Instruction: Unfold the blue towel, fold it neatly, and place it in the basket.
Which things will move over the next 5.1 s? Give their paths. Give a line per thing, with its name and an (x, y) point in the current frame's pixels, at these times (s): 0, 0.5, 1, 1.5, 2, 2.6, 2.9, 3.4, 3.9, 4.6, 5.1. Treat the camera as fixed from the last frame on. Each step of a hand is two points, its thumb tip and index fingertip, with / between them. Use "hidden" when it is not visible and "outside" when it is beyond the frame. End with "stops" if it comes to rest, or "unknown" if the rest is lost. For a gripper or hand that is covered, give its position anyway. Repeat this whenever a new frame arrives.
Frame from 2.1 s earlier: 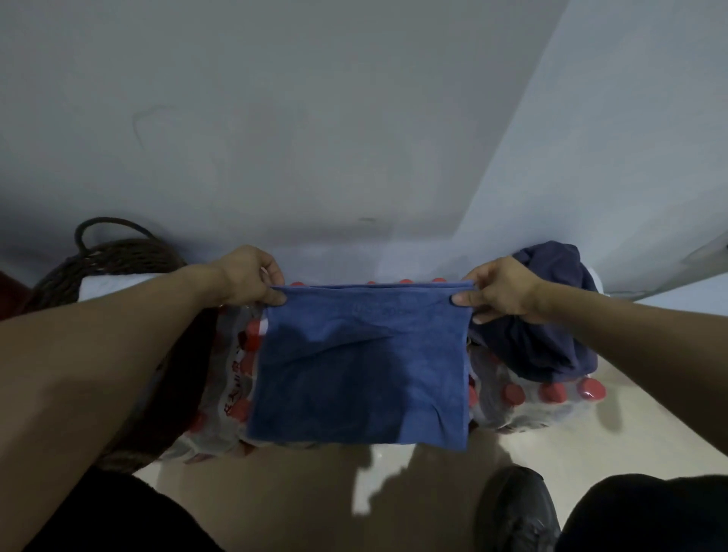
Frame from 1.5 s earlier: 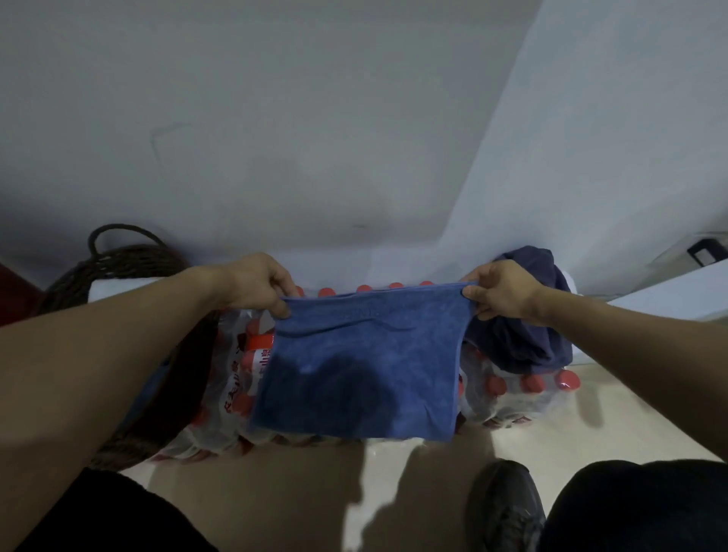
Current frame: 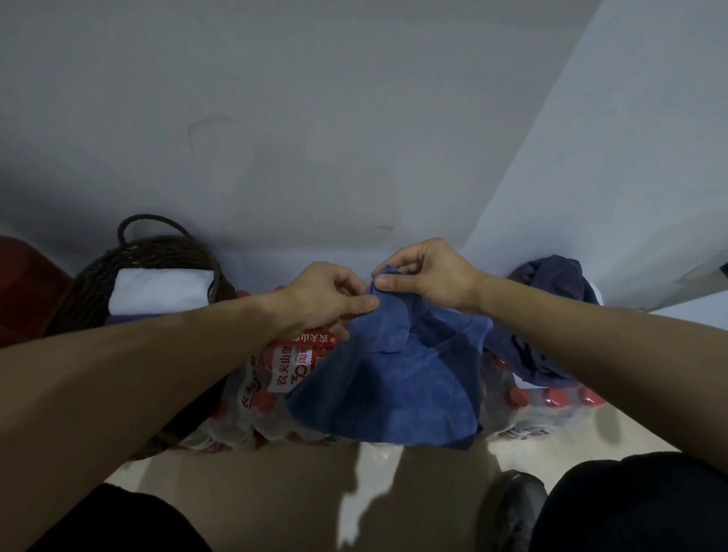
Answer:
blue towel: (392, 370) (397, 366) (398, 358) (400, 364) (403, 377) (360, 389) (349, 384) (345, 387) (354, 367) (365, 363) (368, 363)
left hand: (379, 300)/(368, 300) (365, 314)/(367, 314) (347, 312)/(332, 327) (299, 379)/(295, 391) (289, 451)/(313, 438) (296, 465)/(286, 503) (280, 466)/(282, 462) (271, 482)/(261, 483) (282, 379)/(286, 362) (313, 326)/(307, 299) (314, 326)/(308, 299)
right hand: (378, 283)/(375, 278) (385, 268)/(383, 266) (411, 248)/(407, 253) (412, 246)/(414, 257) (389, 263)/(388, 266) (297, 275)/(300, 277) (278, 290)/(281, 291) (275, 290)/(277, 291) (385, 292)/(387, 278) (427, 302)/(432, 306) (440, 297)/(447, 285)

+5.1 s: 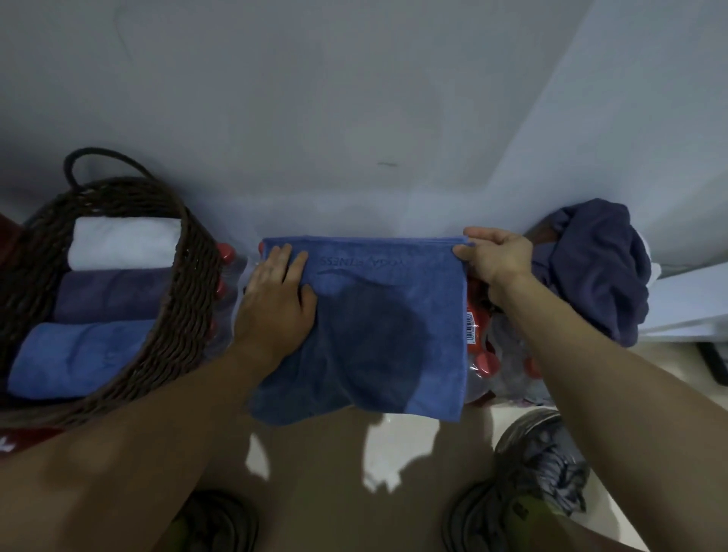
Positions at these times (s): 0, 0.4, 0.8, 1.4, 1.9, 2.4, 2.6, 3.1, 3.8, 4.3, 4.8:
blue towel: (366, 326) (365, 326) (361, 328) (360, 321) (374, 338) (372, 338) (373, 343) (373, 356) (370, 358) (367, 352) (368, 340)
left hand: (305, 284)/(298, 253) (311, 289)/(299, 251) (311, 285)/(302, 248) (429, 282)/(431, 255) (429, 280)/(430, 253) (269, 370)/(245, 377) (295, 411)/(278, 427) (279, 417)/(282, 425) (263, 364)/(263, 372) (281, 304)/(271, 295) (307, 306)/(298, 279)
right hand: (453, 250)/(462, 236) (455, 238)/(464, 235) (462, 240)/(480, 249) (438, 391)/(451, 414) (479, 425)/(473, 423) (465, 401)/(468, 406) (466, 402)/(466, 409) (477, 412)/(477, 415) (468, 358)/(482, 377) (470, 305)/(485, 313) (444, 274)/(454, 270)

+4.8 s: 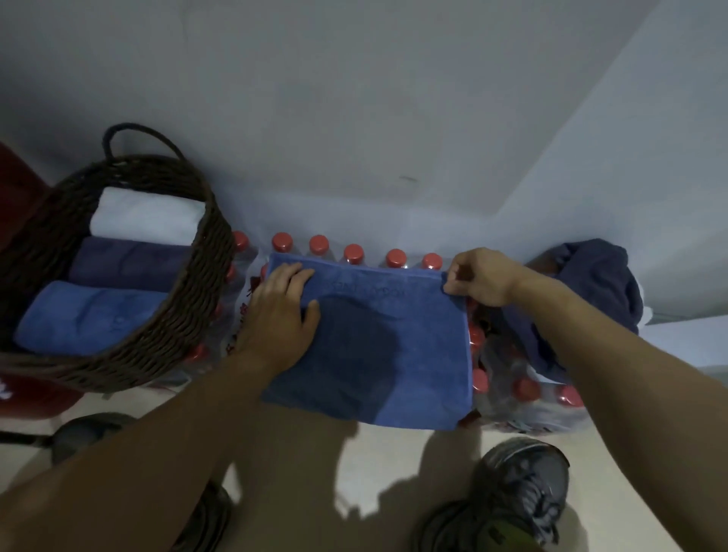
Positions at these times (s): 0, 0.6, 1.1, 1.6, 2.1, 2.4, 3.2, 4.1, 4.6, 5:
blue towel: (366, 341) (369, 342) (361, 341) (360, 340) (368, 382) (363, 385) (381, 219) (368, 359) (368, 340) (373, 321)
left hand: (312, 301)/(307, 275) (311, 301)/(304, 271) (303, 264)/(298, 250) (291, 263)/(281, 258) (227, 315)/(227, 307) (213, 333)/(206, 322) (195, 114)/(177, 147) (238, 413)/(222, 412) (257, 312)/(249, 319) (279, 265)/(279, 277)
right hand: (446, 290)/(456, 287) (443, 279)/(445, 270) (439, 267)/(452, 267) (454, 283)/(456, 275) (535, 324)/(531, 308) (557, 301)/(551, 314) (629, 154)/(603, 179) (515, 431)/(518, 442) (479, 323)/(485, 339) (471, 288)/(465, 300)

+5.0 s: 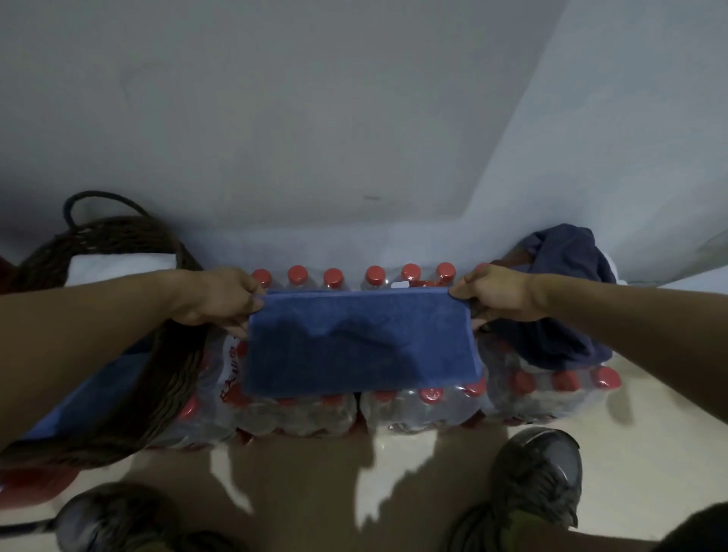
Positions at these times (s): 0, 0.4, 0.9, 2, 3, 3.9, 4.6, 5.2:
blue towel: (362, 341) (359, 335) (362, 334) (370, 332) (395, 296) (380, 299) (397, 284) (415, 348)
left hand: (260, 303)/(262, 315) (265, 289)/(259, 303) (280, 340)/(264, 335) (287, 352)/(302, 296) (386, 260)/(395, 251) (347, 234)/(324, 212) (362, 269)/(351, 257) (384, 322)/(371, 312)
right hand: (451, 292)/(448, 305) (439, 284)/(450, 304) (435, 336)/(450, 326) (437, 315)/(433, 307) (479, 202)/(454, 231) (427, 248)/(427, 225) (435, 280)/(437, 267) (430, 329)/(436, 312)

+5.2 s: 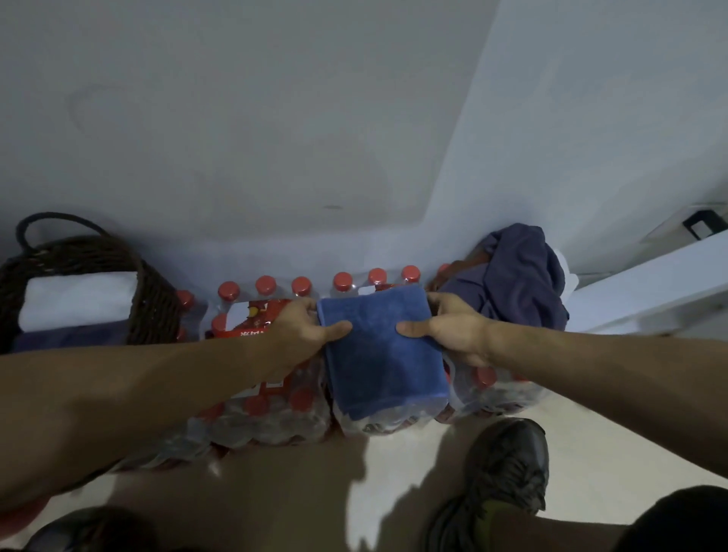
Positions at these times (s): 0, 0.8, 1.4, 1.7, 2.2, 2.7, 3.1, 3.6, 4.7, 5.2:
blue towel: (381, 349) (376, 336) (399, 269) (384, 259) (380, 209) (389, 374) (380, 346) stops
left hand: (349, 327)/(338, 318) (383, 306)/(419, 248) (374, 262)/(365, 255) (383, 193)/(384, 185) (320, 187)/(328, 173) (353, 363)/(342, 369) (357, 297)/(340, 307) (373, 390)/(370, 369) (361, 326)/(350, 327) (375, 337)/(354, 334)
right hand: (393, 331)/(401, 314) (402, 319)/(391, 297) (423, 185)/(418, 194) (373, 179)/(393, 177) (448, 176)/(426, 166) (434, 370)/(417, 377) (413, 320)/(431, 333) (403, 411)/(398, 369) (398, 306)/(414, 314) (400, 327)/(384, 274)

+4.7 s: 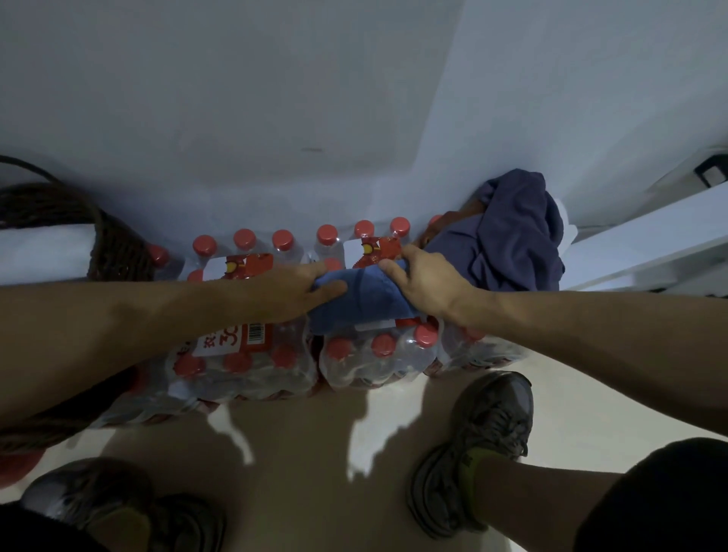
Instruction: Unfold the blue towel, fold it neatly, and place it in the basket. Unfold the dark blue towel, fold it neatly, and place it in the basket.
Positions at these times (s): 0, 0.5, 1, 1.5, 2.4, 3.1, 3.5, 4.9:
blue towel: (364, 298) (363, 299) (134, 311) outside outside outside stops
dark blue towel: (505, 237) (505, 237) (505, 237) (505, 237) (505, 237) (505, 237) (505, 237) (235, 280)
left hand: (344, 281)/(334, 282) (357, 291)/(335, 289) (75, 233)/(107, 239) outside outside outside/(8, 292) (427, 255)/(425, 225) (230, 93)/(244, 67)
right hand: (384, 260)/(402, 268) (384, 281)/(367, 224) (103, 315)/(154, 289) outside outside (71, 317)/(73, 294) (515, 220)/(532, 222) (370, 81)/(390, 80)

